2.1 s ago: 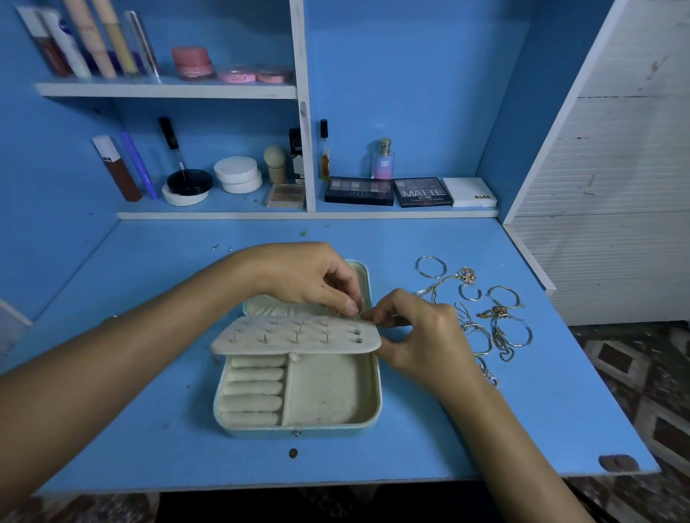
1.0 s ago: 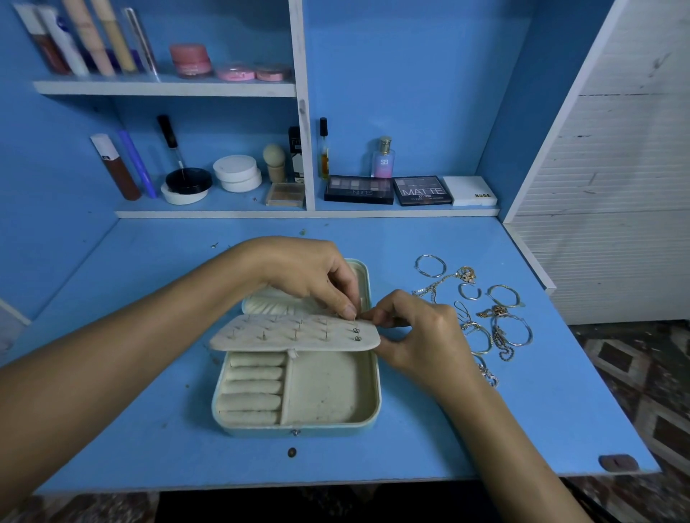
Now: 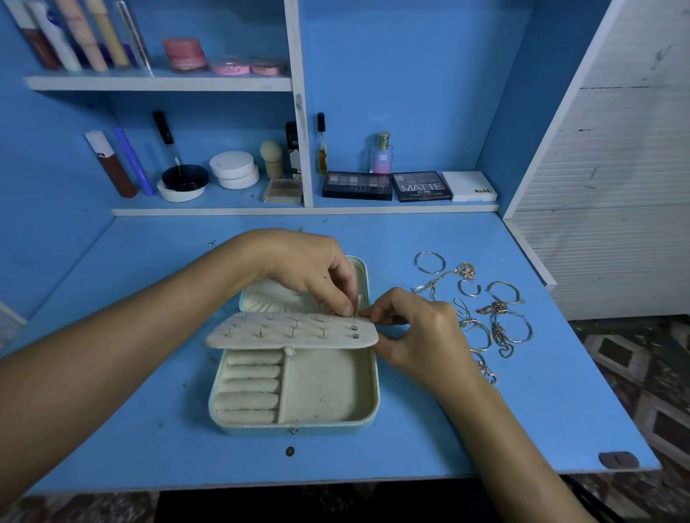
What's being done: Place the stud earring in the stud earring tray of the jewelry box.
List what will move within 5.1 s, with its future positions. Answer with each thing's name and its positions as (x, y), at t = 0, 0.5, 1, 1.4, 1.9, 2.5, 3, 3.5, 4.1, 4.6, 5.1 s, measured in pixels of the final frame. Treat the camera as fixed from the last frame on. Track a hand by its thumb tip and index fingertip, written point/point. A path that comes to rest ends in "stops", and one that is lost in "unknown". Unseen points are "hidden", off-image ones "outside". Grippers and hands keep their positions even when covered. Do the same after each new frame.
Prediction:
cream hinged stud earring tray: (292, 331) (292, 331) (293, 330) (293, 331) (300, 285) (313, 273) (316, 278) (322, 280) (317, 285) stops
left hand: (352, 315)/(356, 314) (351, 309)/(352, 310) (349, 311)/(352, 312) (351, 308)/(352, 309) (273, 232)/(279, 241) (232, 264)/(244, 271) (251, 287)/(250, 280) (253, 286)/(249, 278) (254, 285)/(251, 279) (253, 283)/(250, 278) (226, 281)/(250, 277)
right hand: (360, 326)/(375, 318) (361, 325)/(374, 319) (361, 326)/(373, 319) (361, 322)/(374, 318) (352, 304)/(372, 298) (359, 287)/(367, 287) (359, 286)/(360, 291) (342, 235)/(341, 234) (232, 236)/(229, 235) (224, 253)/(214, 253) (225, 254)/(215, 256)

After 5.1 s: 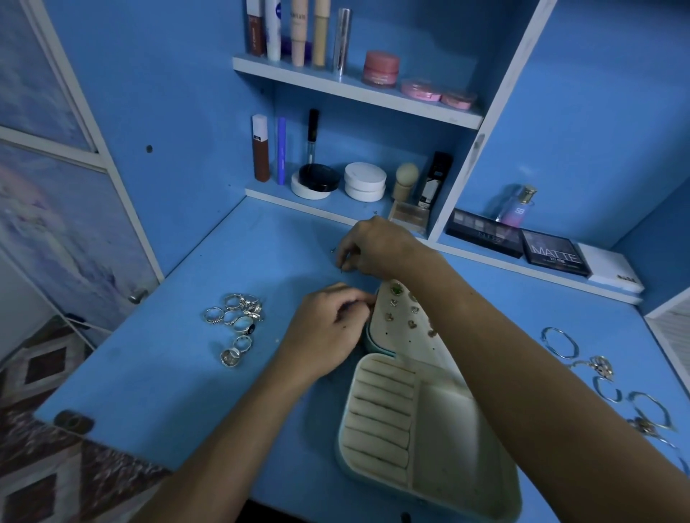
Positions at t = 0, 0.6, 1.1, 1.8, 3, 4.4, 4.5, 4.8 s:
cream hinged stud earring tray: (413, 327) (413, 327) (413, 327) (413, 327) (413, 327) (423, 345) (419, 351) (412, 360)
small silver stud earring: (341, 267) (425, 244) (496, 311) (463, 356) (457, 354) hidden hidden hidden
left hand: (362, 303)/(380, 303) (341, 307)/(383, 300) (348, 308)/(383, 303) (343, 306)/(381, 301) (352, 307)/(385, 299) (397, 230)/(412, 227) (402, 241)/(415, 240) (411, 258)/(414, 253)
right hand: (345, 266)/(336, 266) (433, 246)/(431, 246) (500, 315)/(501, 312) (469, 363)/(469, 362) (479, 350)/(518, 300) (469, 379)/(517, 341) (471, 381)/(513, 344) (479, 390)/(509, 355)

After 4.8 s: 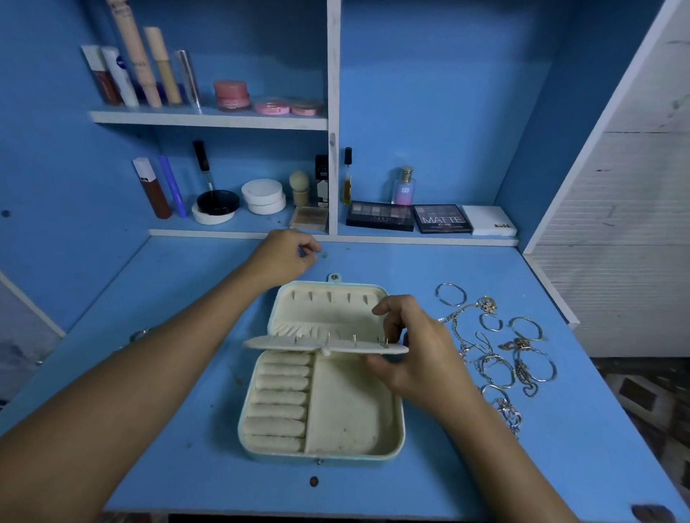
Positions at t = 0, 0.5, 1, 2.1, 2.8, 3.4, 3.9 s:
cream hinged stud earring tray: (326, 345) (325, 353) (324, 353) (323, 354) stops
tiny metal earring back: hidden hidden hidden hidden (323, 242) (348, 301) (354, 331)
left hand: (312, 254)/(316, 250) (313, 251)/(323, 252) (312, 252)/(323, 253) (313, 253)/(312, 256) (317, 247)/(321, 241) (347, 300)/(345, 301) (353, 329)/(356, 326)
right hand: (366, 352)/(377, 314) (365, 357)/(374, 316) (365, 357)/(373, 317) (372, 350)/(372, 337) (367, 355)/(365, 344) stops

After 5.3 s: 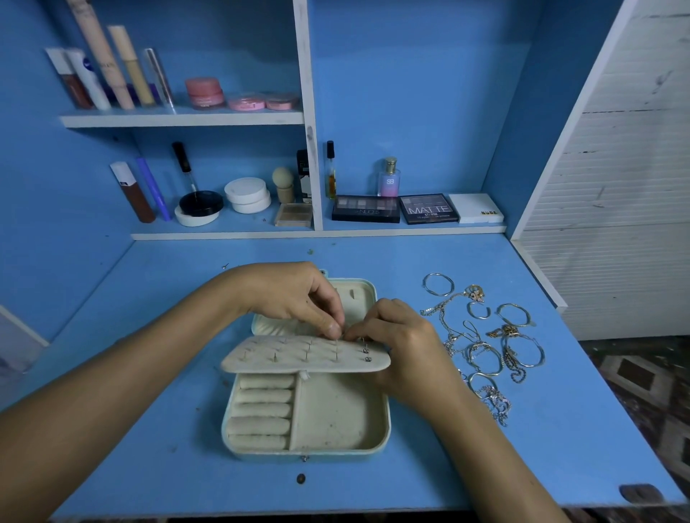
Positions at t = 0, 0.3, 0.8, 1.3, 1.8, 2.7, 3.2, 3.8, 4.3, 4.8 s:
cream hinged stud earring tray: (305, 354) (306, 354) (306, 354) (306, 354) (307, 353) (314, 335) (317, 298) (324, 298) (330, 302) (332, 308)
left hand: (339, 334)/(346, 332) (339, 335)/(345, 333) (337, 333)/(339, 336) (335, 333)/(340, 336) (334, 337)/(338, 339) (301, 275)/(316, 274) (238, 265)/(254, 258) (257, 296)/(267, 290) (258, 303)/(268, 292) (259, 305)/(271, 291)
right hand: (347, 345)/(342, 336) (347, 347)/(342, 336) (348, 346)/(343, 337) (352, 345)/(345, 336) (352, 342)/(345, 335) (350, 344)/(345, 326) (337, 327)/(361, 290) (380, 277)/(368, 298) (374, 276)/(359, 278) (373, 264)/(359, 270)

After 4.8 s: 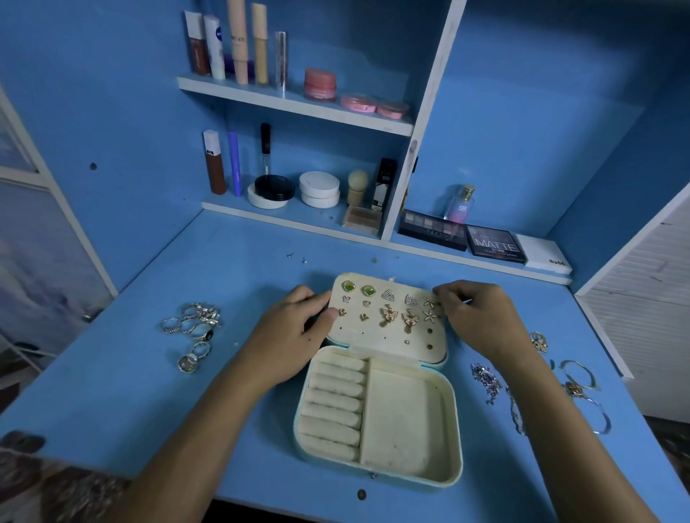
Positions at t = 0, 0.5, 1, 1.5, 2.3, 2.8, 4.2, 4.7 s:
small silver stud earring: (289, 256) (289, 256) (289, 256) (286, 257) (318, 229) (405, 254) (386, 326) (386, 334)
left hand: (331, 305)/(342, 293) (334, 303)/(340, 297) (334, 304)/(338, 304) (333, 304)/(331, 309) (329, 303)/(336, 301) (330, 304)/(340, 293) (332, 305)/(343, 297) (331, 304)/(344, 299)
right hand: (447, 290)/(432, 292) (372, 242)/(366, 243) (295, 250)/(289, 250) (291, 253)/(285, 252) (327, 228)/(322, 228) (414, 261)/(404, 255) (401, 327)/(389, 323) (393, 336)/(392, 327)

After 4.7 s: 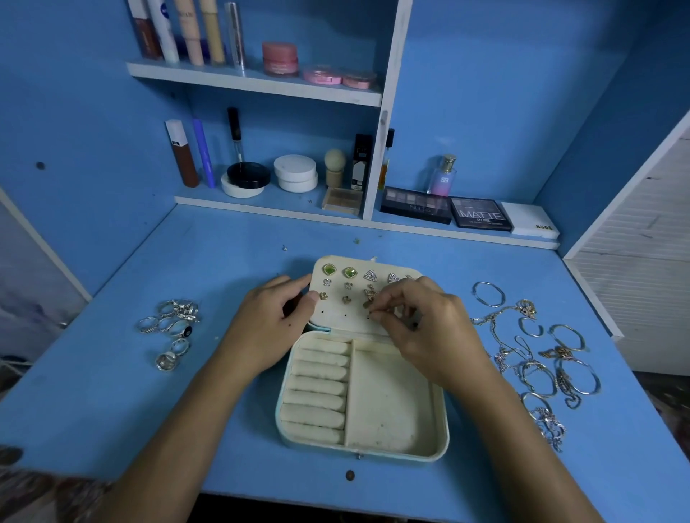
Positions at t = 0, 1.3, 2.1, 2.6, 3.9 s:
cream hinged stud earring tray: (363, 298) (363, 298) (371, 282) (372, 294) (359, 328)
left hand: (312, 289)/(325, 283) (312, 290)/(325, 278) (313, 289)/(315, 279) (311, 304)/(312, 300) (338, 245)/(347, 247)
right hand: (377, 316)/(374, 307) (378, 322)/(369, 314) (382, 337)/(369, 331) (389, 343)/(395, 330) (405, 351)/(385, 328)

